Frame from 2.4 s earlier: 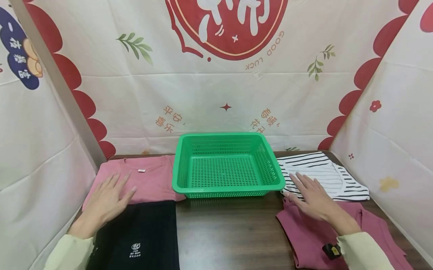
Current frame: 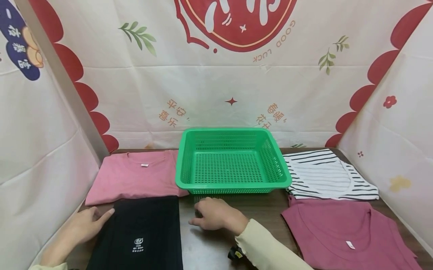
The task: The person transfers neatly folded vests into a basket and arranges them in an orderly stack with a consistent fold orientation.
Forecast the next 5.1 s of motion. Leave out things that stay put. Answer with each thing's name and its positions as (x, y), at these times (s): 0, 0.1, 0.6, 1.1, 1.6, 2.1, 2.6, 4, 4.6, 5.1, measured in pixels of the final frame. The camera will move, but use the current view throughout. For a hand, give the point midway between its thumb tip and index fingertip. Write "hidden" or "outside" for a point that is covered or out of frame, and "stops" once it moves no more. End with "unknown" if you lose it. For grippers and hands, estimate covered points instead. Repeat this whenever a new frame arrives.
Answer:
black folded vest with white logo: (138, 236) (138, 236) (138, 236) (138, 237) (140, 237) (140, 237) (141, 236) (136, 228) (138, 220) (141, 214)
left hand: (113, 215) (114, 215) (115, 220) (121, 225) (131, 225) (130, 226) (131, 217) (118, 203) (112, 198) (120, 190)
right hand: (202, 221) (199, 221) (184, 217) (179, 218) (179, 224) (181, 226) (180, 220) (172, 203) (174, 195) (178, 187)

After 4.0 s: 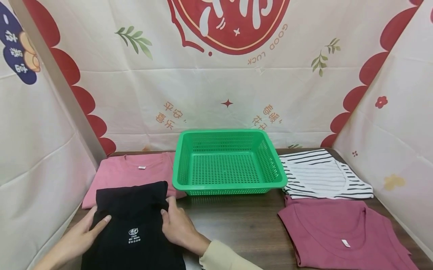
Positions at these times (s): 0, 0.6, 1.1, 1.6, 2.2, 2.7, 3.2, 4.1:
black folded vest with white logo: (133, 229) (135, 222) (138, 215) (149, 207) (168, 193) (180, 188) (188, 182) (203, 171)
left hand: (114, 205) (109, 200) (117, 192) (127, 181) (148, 165) (161, 159) (171, 154) (185, 143)
right hand: (169, 205) (171, 196) (174, 188) (186, 180) (205, 169) (215, 164) (224, 159) (239, 149)

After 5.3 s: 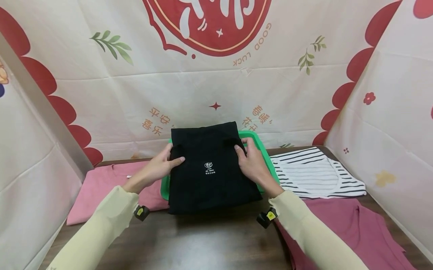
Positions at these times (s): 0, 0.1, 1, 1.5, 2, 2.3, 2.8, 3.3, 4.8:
left hand: (187, 147) (188, 148) (193, 147) (193, 149) (194, 149) (195, 151) (196, 153) (197, 156) (198, 162)
right hand: (244, 143) (244, 142) (248, 139) (247, 142) (248, 145) (247, 146) (247, 148) (247, 152) (246, 157)

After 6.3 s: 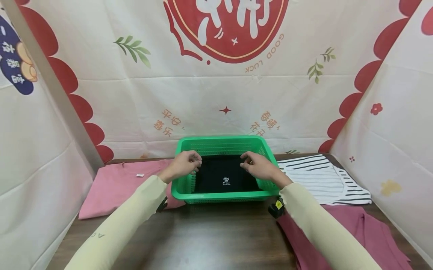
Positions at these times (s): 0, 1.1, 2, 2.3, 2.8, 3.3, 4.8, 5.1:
left hand: (208, 162) (170, 163) (123, 183) (116, 184) (114, 190) (116, 191) (112, 189) (111, 195)
right hand: (247, 161) (214, 163) (169, 174) (156, 183) (143, 200) (159, 192) (176, 181) (177, 181)

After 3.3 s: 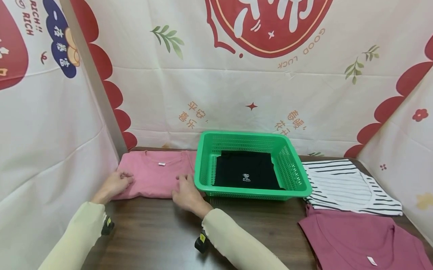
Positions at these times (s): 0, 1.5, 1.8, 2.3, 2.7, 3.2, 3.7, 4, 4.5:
light pink folded vest: (159, 175) (159, 174) (159, 175) (159, 178) (159, 180) (160, 184) (161, 185) stops
left hand: (140, 178) (136, 175) (135, 181) (129, 182) (131, 184) (134, 182) stops
right hand: (182, 183) (197, 174) (199, 174) (198, 176) (195, 178) (199, 177) (201, 185) (198, 186) (199, 180)

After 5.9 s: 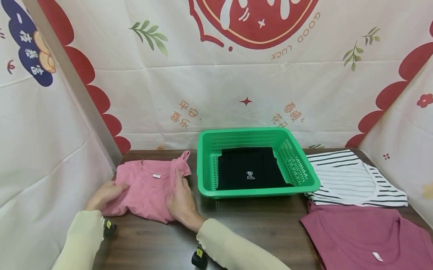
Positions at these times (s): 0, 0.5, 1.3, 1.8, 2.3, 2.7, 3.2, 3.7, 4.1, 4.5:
light pink folded vest: (148, 189) (146, 188) (148, 187) (156, 182) (163, 174) (174, 168) (187, 164) (201, 158) (219, 157) (228, 156)
left hand: (130, 185) (130, 184) (130, 184) (136, 179) (142, 170) (151, 164) (163, 159) (175, 153) (189, 151) (198, 150)
right hand: (181, 179) (177, 173) (182, 161) (190, 154) (204, 143) (216, 135) (233, 130) unknown

